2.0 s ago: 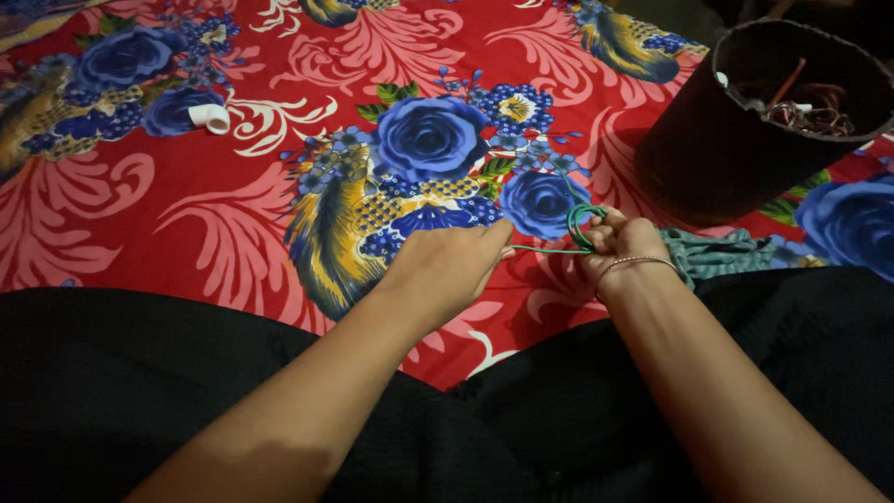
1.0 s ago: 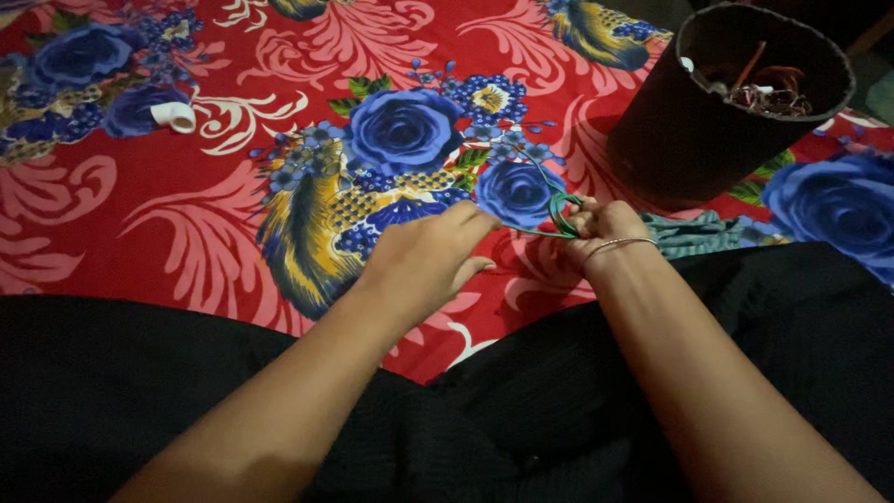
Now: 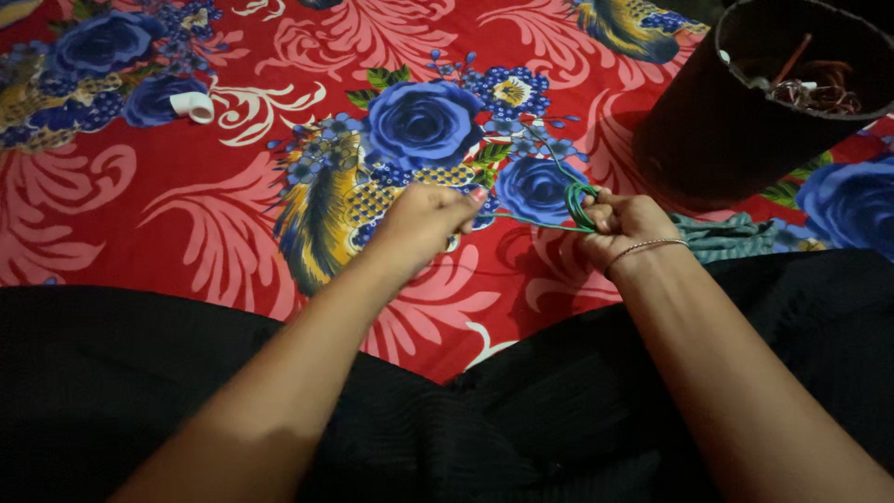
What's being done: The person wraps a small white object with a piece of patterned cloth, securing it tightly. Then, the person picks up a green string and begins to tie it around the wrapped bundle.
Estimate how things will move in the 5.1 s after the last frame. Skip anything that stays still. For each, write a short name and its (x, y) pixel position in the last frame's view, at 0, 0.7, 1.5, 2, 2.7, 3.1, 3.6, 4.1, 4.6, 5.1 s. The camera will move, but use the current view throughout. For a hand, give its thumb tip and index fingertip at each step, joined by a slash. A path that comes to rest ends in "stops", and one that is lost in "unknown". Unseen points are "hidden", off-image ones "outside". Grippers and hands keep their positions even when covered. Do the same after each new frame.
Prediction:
green string: (576, 207) (582, 208) (519, 211) (507, 212) (483, 170) (492, 217) (488, 190) (460, 196) (450, 185) (414, 152)
left hand: (485, 196)/(466, 235) (491, 207)/(487, 242) (401, 138)/(425, 164) (501, 176)/(506, 203) (458, 159)/(473, 180) (475, 190)/(471, 219) (466, 179)/(460, 210) (443, 162)/(443, 189) (432, 151)/(427, 181) (389, 159)/(385, 175)
right hand: (602, 196)/(599, 193) (608, 192)/(605, 189) (542, 171)/(529, 173) (514, 165)/(497, 164) (502, 196)/(497, 168) (537, 191)/(519, 188) (529, 177)/(509, 188) (492, 244)/(483, 245) (547, 208)/(547, 214) (603, 163)/(600, 179)

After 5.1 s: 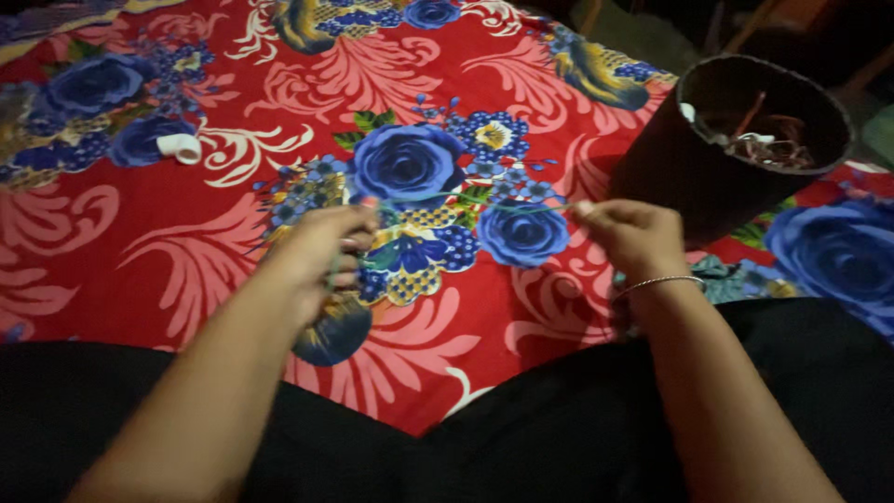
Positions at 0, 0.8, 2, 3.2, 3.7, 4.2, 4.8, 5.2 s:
green string: (398, 207) (342, 200) (468, 220) (401, 268) (358, 210) (394, 218) (424, 183) (446, 225)
left hand: (374, 214)/(369, 230) (303, 179)/(313, 205) (449, 205)/(455, 238) (399, 219)/(401, 240) (330, 177)/(332, 205) (386, 198)/(383, 223) (423, 183)/(423, 211) (458, 222)/(451, 253)
right hand: (583, 214)/(582, 228) (619, 220)/(607, 230) (514, 207)/(505, 214) (468, 315)/(461, 306) (522, 231)/(520, 231) (546, 232)/(544, 227) (452, 244)/(443, 199) (462, 255)/(451, 190)

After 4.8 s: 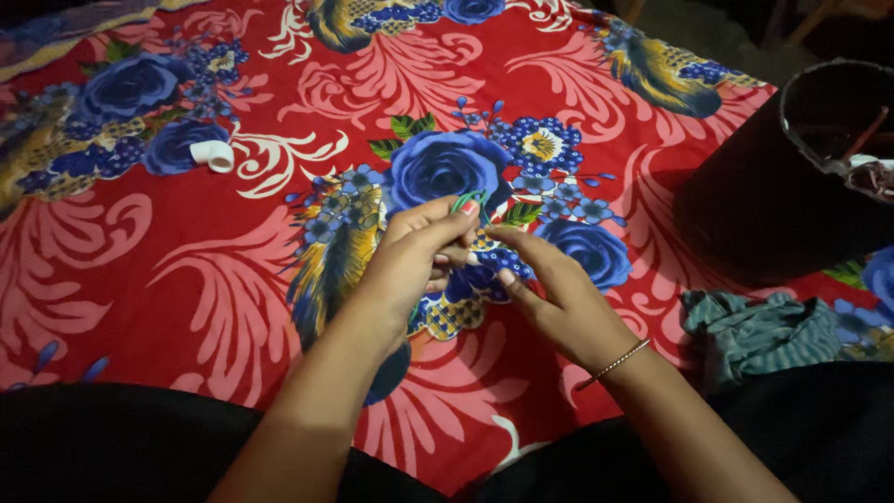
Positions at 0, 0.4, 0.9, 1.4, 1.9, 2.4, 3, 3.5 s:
green string: (472, 207) (498, 261) (504, 260) (462, 298) (453, 270) (457, 255) (475, 261) (494, 254)
left hand: (471, 207)/(469, 239) (513, 258)/(502, 295) (491, 250)/(473, 284) (466, 235)/(467, 272) (434, 212)/(440, 255) (434, 233)/(432, 265) (466, 254)/(455, 295) (470, 243)/(477, 280)
right hand: (498, 276)/(490, 223) (510, 289)/(502, 215) (552, 266)/(554, 259) (503, 324)/(505, 335) (556, 311)/(548, 305) (639, 225)/(637, 228) (570, 273)/(564, 220) (531, 271)/(528, 279)

